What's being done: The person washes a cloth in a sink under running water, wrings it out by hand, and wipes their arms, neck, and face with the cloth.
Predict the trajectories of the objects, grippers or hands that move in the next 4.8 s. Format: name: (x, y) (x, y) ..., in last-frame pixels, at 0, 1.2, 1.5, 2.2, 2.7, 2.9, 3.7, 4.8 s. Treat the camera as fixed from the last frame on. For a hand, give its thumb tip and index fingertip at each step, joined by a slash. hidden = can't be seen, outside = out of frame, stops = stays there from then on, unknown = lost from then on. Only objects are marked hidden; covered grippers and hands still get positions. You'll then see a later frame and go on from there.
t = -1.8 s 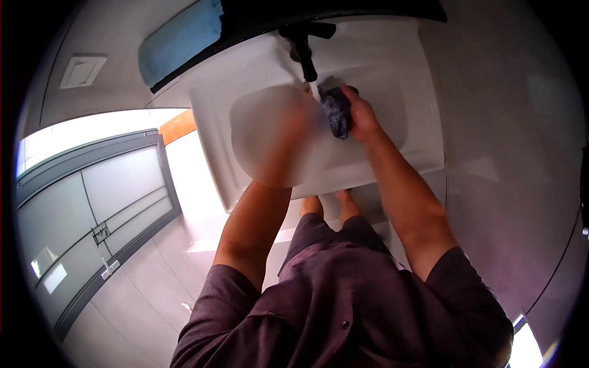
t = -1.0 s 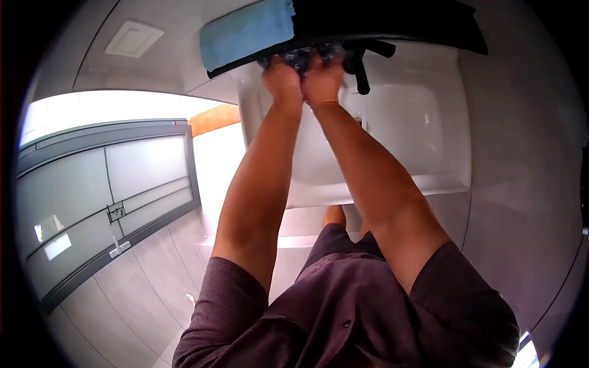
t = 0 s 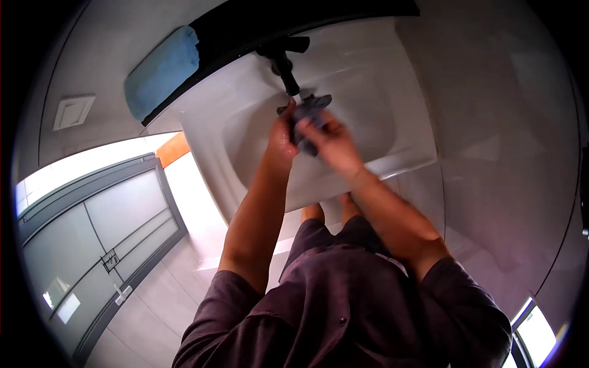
blue-grey mottled cloth: (308, 120) (262, 142) (229, 181) (227, 212) (225, 230) (257, 236) (275, 219) (256, 220)
black faucet lever: (295, 44) (295, 44) (295, 44) (290, 41) (267, 54) stops
left hand: (288, 104)/(302, 102) (264, 145)/(243, 127) (228, 193)/(205, 181) (229, 224)/(209, 216) (227, 233)/(199, 221) (263, 247)/(219, 223) (219, 198)/(237, 183) (145, 219)/(160, 203)
right hand: (304, 123)/(305, 119) (325, 114)/(331, 115) (311, 125)/(311, 120) (300, 38)/(299, 33) (278, 79)/(287, 78) (307, 119)/(295, 141) (292, 185)/(252, 196) (292, 160)/(237, 177)

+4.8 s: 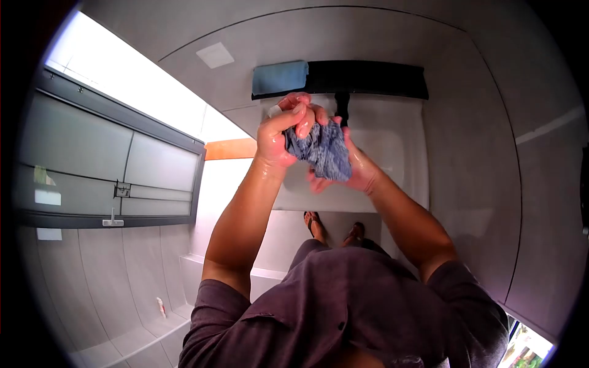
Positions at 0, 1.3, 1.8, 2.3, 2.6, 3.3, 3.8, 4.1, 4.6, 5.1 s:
blue-grey mottled cloth: (322, 149) (321, 194) (328, 205) (277, 295) (300, 300) (346, 327) (345, 335) (338, 323) (312, 331) (305, 293)
left hand: (297, 106)/(307, 106) (309, 179)/(308, 174) (283, 231)/(283, 220) (271, 285)/(274, 270) (263, 276)/(273, 265) (331, 311)/(334, 297) (327, 312)/(331, 296) (282, 292)/(288, 283) (292, 327)/(296, 318) (297, 298)/(297, 271)
right hand: (348, 133)/(312, 142) (326, 189)/(316, 187) (347, 218)/(354, 191) (299, 296)/(305, 286) (366, 303)/(371, 297) (362, 324)/(365, 317) (377, 338)/(383, 337) (382, 326)/(390, 320) (332, 336)/(347, 323) (312, 298)/(316, 288)

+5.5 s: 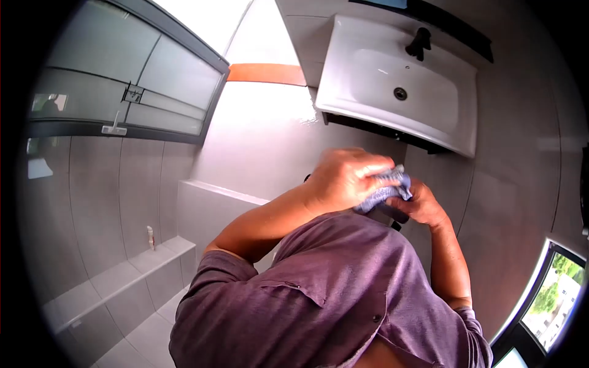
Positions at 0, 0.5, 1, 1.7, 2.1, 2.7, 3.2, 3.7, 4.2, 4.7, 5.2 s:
blue-grey mottled cloth: (387, 190) (375, 155) (426, 119) (291, 126) (352, 166) (418, 152) (451, 173) (468, 187) (409, 138) (485, 189) (449, 302)
left hand: (385, 182)/(385, 165) (332, 162)/(329, 140) (468, 112)/(448, 93) (111, 73)/(125, 69) (220, 59)/(230, 40) (444, 160)/(439, 119) (416, 134)/(411, 111) (484, 106)/(495, 88) (436, 125)/(430, 113) (488, 113)/(513, 102) (518, 311)/(520, 322)
right hand: (391, 198)/(395, 192) (421, 146)/(422, 138) (400, 183)/(393, 119) (399, 178)/(400, 162) (436, 222)/(437, 179) (442, 152)/(424, 158) (501, 154)/(484, 142) (488, 150)/(447, 141) (393, 169)/(400, 155) (487, 145)/(430, 143) (392, 309)/(378, 275)

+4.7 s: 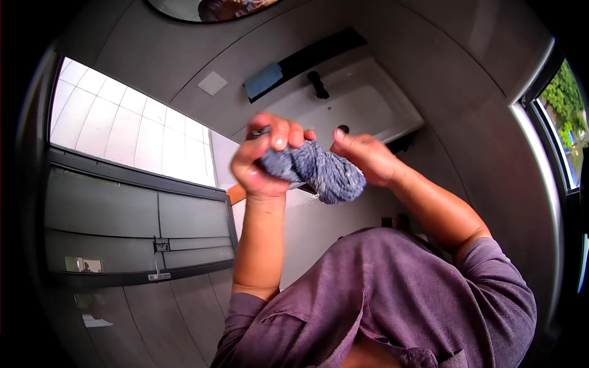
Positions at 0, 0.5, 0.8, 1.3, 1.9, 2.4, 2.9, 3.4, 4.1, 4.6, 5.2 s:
blue-grey mottled cloth: (315, 169) (299, 247) (327, 185) (350, 198) (342, 176) (330, 145) (343, 168) (341, 174) (307, 146) (304, 159) (253, 241)
left hand: (265, 145)/(268, 125) (258, 221)/(261, 224) (329, 158)/(333, 151) (345, 177)/(341, 175) (325, 186)/(313, 163) (314, 152)/(326, 150) (328, 166)/(331, 140) (334, 175)/(314, 147) (237, 105)/(225, 97) (252, 83)/(244, 90) (295, 102)/(291, 111)
right hand: (343, 129)/(322, 164) (298, 275)/(289, 260) (323, 202)/(328, 196) (342, 204)/(354, 197) (360, 163)/(348, 161) (349, 158)/(347, 143) (357, 159)/(357, 156) (354, 154)/(350, 148) (378, 123)/(383, 126) (276, 181)/(267, 158) (255, 230)/(230, 220)

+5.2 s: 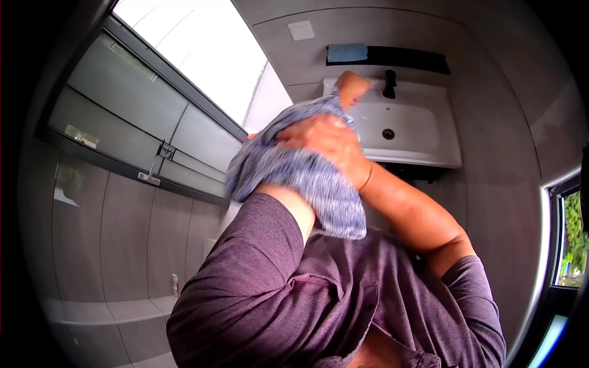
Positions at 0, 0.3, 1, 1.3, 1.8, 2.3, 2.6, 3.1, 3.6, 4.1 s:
blue-grey mottled cloth: (296, 170) (315, 161) (235, 195) (253, 178) (246, 194) (279, 159) (294, 169) (263, 181) (266, 175) (285, 148)
left hand: (372, 85)/(363, 90) (368, 101)/(356, 97) (341, 53)/(330, 51) (343, 75)/(334, 69) (333, 80)/(331, 76) (345, 96)/(344, 90) (349, 113)/(351, 106) (349, 99)/(350, 93) (357, 106)/(360, 96) (355, 109)/(358, 98)
right hand: (302, 161)/(287, 139) (305, 160)/(297, 137) (266, 266)/(238, 253) (276, 210)/(257, 166) (238, 286)/(197, 265) (284, 169)/(268, 134) (278, 184)/(258, 151) (269, 213)/(238, 184) (274, 185)/(252, 164) (286, 155)/(274, 123)

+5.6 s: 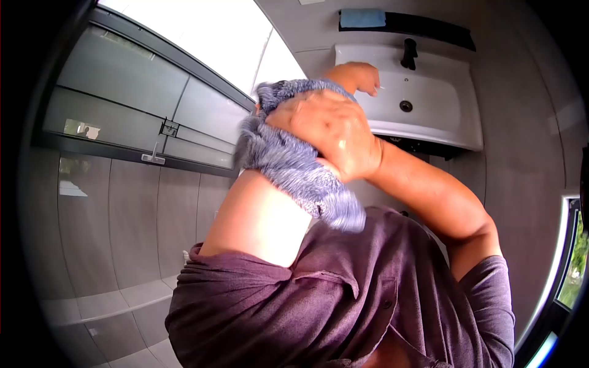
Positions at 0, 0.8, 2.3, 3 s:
blue-grey mottled cloth: (293, 158) (326, 138) (350, 171) (460, 82)
left hand: (376, 92)/(379, 82) (396, 64)/(390, 65) unknown
right hand: (291, 199)/(265, 155) (336, 140)/(323, 100) (327, 120)/(308, 90) (381, 58)/(389, 25)

